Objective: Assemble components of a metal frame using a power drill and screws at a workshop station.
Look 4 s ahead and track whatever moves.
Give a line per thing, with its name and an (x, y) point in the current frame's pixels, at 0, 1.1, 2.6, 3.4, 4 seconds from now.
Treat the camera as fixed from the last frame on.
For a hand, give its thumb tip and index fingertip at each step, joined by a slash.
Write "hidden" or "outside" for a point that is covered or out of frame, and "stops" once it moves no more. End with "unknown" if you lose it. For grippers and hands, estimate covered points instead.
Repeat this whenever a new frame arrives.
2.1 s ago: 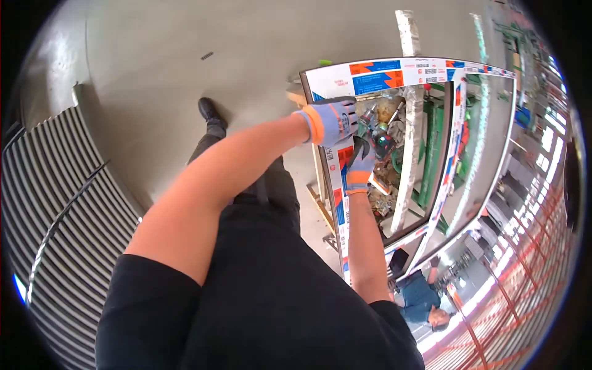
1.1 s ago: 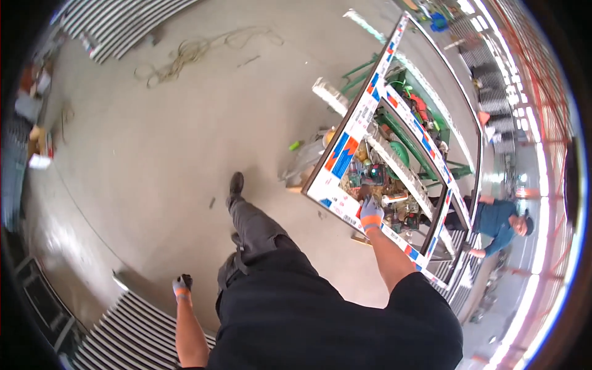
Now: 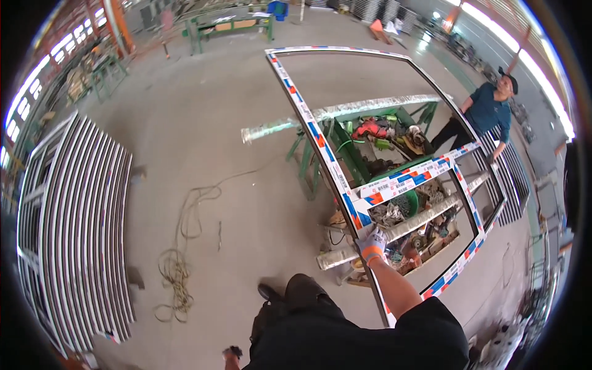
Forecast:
large metal window frame with printed protective tape: (388, 162) (396, 155) (405, 79) (478, 156) (437, 174)
left hand: (226, 339)/(233, 343) (292, 145)/(295, 154) (290, 20)/(285, 9) (345, 97)/(363, 79) (298, 136)/(310, 126)
right hand: (356, 240)/(377, 227) (322, 187)/(341, 184) (318, 73)/(338, 70) unknown

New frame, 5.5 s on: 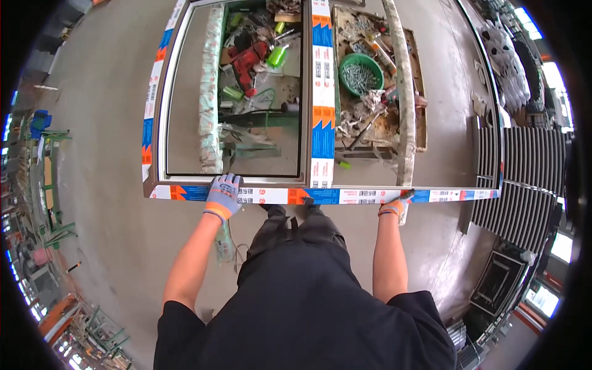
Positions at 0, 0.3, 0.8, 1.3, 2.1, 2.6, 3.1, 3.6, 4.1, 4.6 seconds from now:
dirty white rag: (381, 128) (381, 128) (381, 128) (381, 128) (375, 104) (352, 158) (283, 200) (306, 186) (284, 189) (268, 189)
left hand: (242, 199)/(236, 177) (246, 198)/(242, 176) (243, 204)/(236, 177) (231, 212)/(217, 205) (228, 214)/(214, 208) (270, 215)/(264, 198) (268, 206)/(263, 191) (314, 190)/(312, 174) (290, 197)/(288, 182) (270, 199)/(268, 185)
right hand: (414, 189)/(404, 185) (418, 193)/(407, 191) (415, 193)/(402, 191) (398, 150)/(400, 145) (388, 102)/(388, 99) (370, 175)/(371, 170) (370, 199)/(375, 188) (376, 183)/(383, 178) (376, 183)/(381, 179) (375, 185)/(379, 182)

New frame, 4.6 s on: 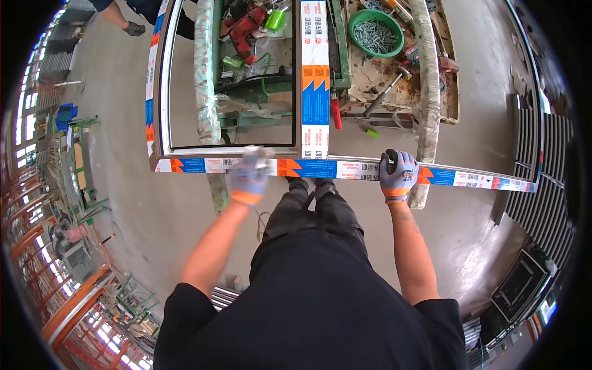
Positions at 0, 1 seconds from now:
dirty white rag: (258, 160) (198, 172)
left hand: (263, 170)/(261, 156) (198, 157)/(185, 151)

